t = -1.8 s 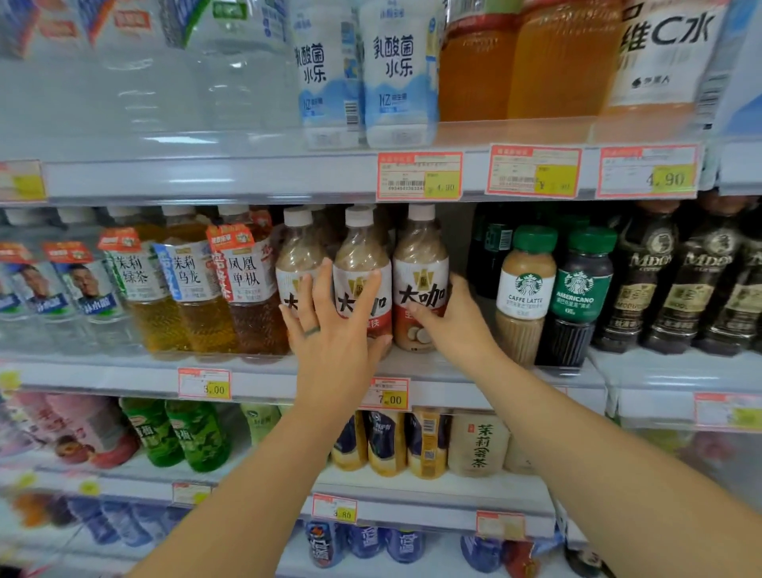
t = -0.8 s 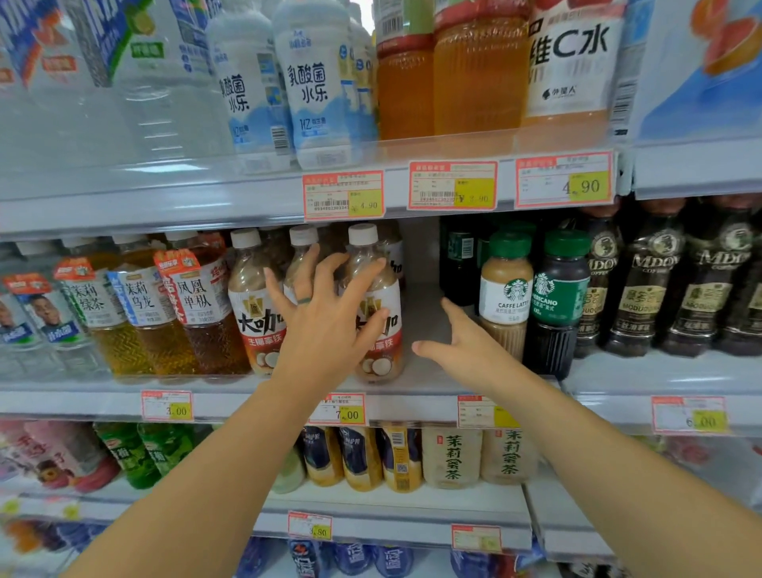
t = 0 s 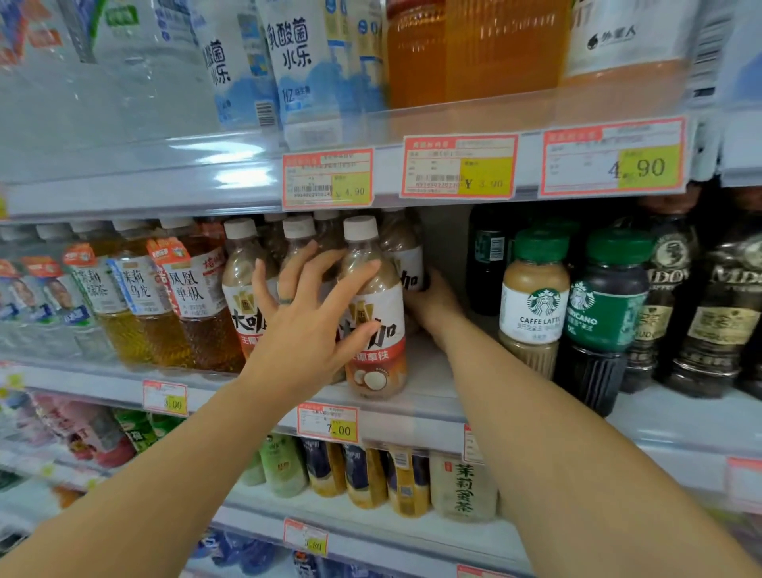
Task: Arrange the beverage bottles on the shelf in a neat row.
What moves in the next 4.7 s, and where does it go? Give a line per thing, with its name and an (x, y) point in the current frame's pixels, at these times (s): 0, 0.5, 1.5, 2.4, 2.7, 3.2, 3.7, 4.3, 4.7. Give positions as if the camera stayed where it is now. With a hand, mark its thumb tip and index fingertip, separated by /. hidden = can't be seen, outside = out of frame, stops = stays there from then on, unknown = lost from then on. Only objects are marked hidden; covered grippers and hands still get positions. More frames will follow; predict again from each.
Starbucks Caffe Latte bottle: (533, 310) (533, 310) (533, 310) (533, 310) (533, 310) (533, 310) (527, 308) (470, 320) (469, 322)
Starbucks Americano bottle: (602, 319) (602, 319) (602, 319) (602, 319) (602, 319) (602, 319) (592, 322) (547, 328) (535, 329)
left hand: (375, 314)/(369, 260) (374, 320)/(368, 265) (377, 314)/(370, 261) (321, 342)/(286, 274) (329, 348)/(294, 277) (499, 360)/(489, 286) (550, 334)/(528, 278) (503, 345)/(461, 273) (487, 354)/(458, 280)
right hand: (385, 281)/(404, 266) (415, 251)/(423, 253) (407, 261)/(422, 255) (347, 351)/(374, 280) (353, 345)/(384, 285) (619, 350)/(680, 313) (567, 346)/(596, 307) (505, 351)/(553, 283) (507, 356)/(525, 306)

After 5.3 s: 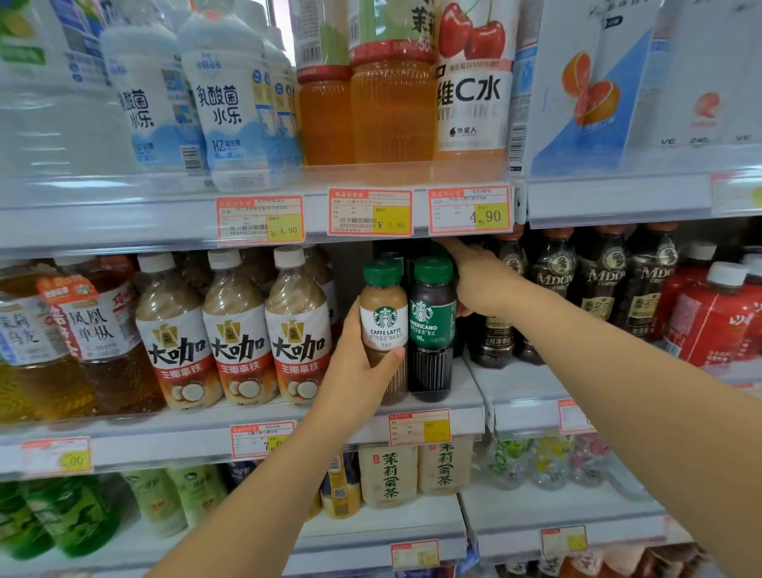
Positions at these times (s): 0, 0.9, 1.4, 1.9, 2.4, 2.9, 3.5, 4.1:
Starbucks Caffe Latte bottle: (385, 330) (381, 330) (388, 329) (393, 329) (402, 328) (395, 328) (394, 329) (388, 329)
Starbucks Americano bottle: (431, 329) (431, 329) (435, 326) (440, 325) (448, 324) (442, 324) (442, 323) (434, 325)
left hand: (400, 348)/(373, 290) (396, 346)/(368, 289) (406, 346)/(374, 288) (423, 346)/(410, 308) (429, 339)/(423, 311) (413, 359)/(386, 307) (412, 359)/(383, 305) (407, 368)/(377, 308)
right hand: (447, 287)/(426, 237) (425, 257)/(413, 246) (421, 343)/(447, 305) (417, 353)/(440, 296) (431, 347)/(434, 305) (428, 355)/(439, 300) (425, 365)/(441, 301) (426, 374)/(446, 322)

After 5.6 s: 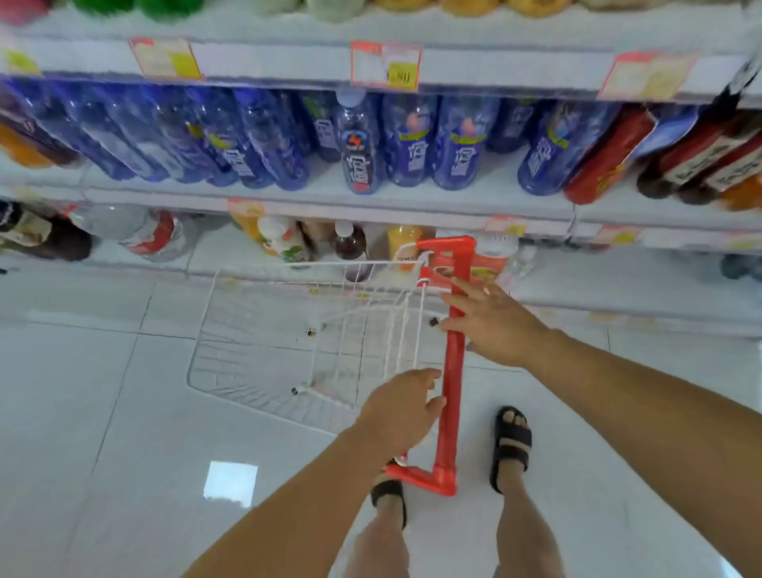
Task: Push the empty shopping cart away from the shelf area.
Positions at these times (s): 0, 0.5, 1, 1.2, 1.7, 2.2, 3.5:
white wire shopping cart with red handle: (339, 346) (447, 405) (749, 576) outside outside outside hidden
left hand: (443, 391)/(443, 365) (566, 552)/(559, 507) outside outside outside outside outside
right hand: (465, 335)/(437, 322) (575, 498)/(564, 463) outside outside outside outside outside

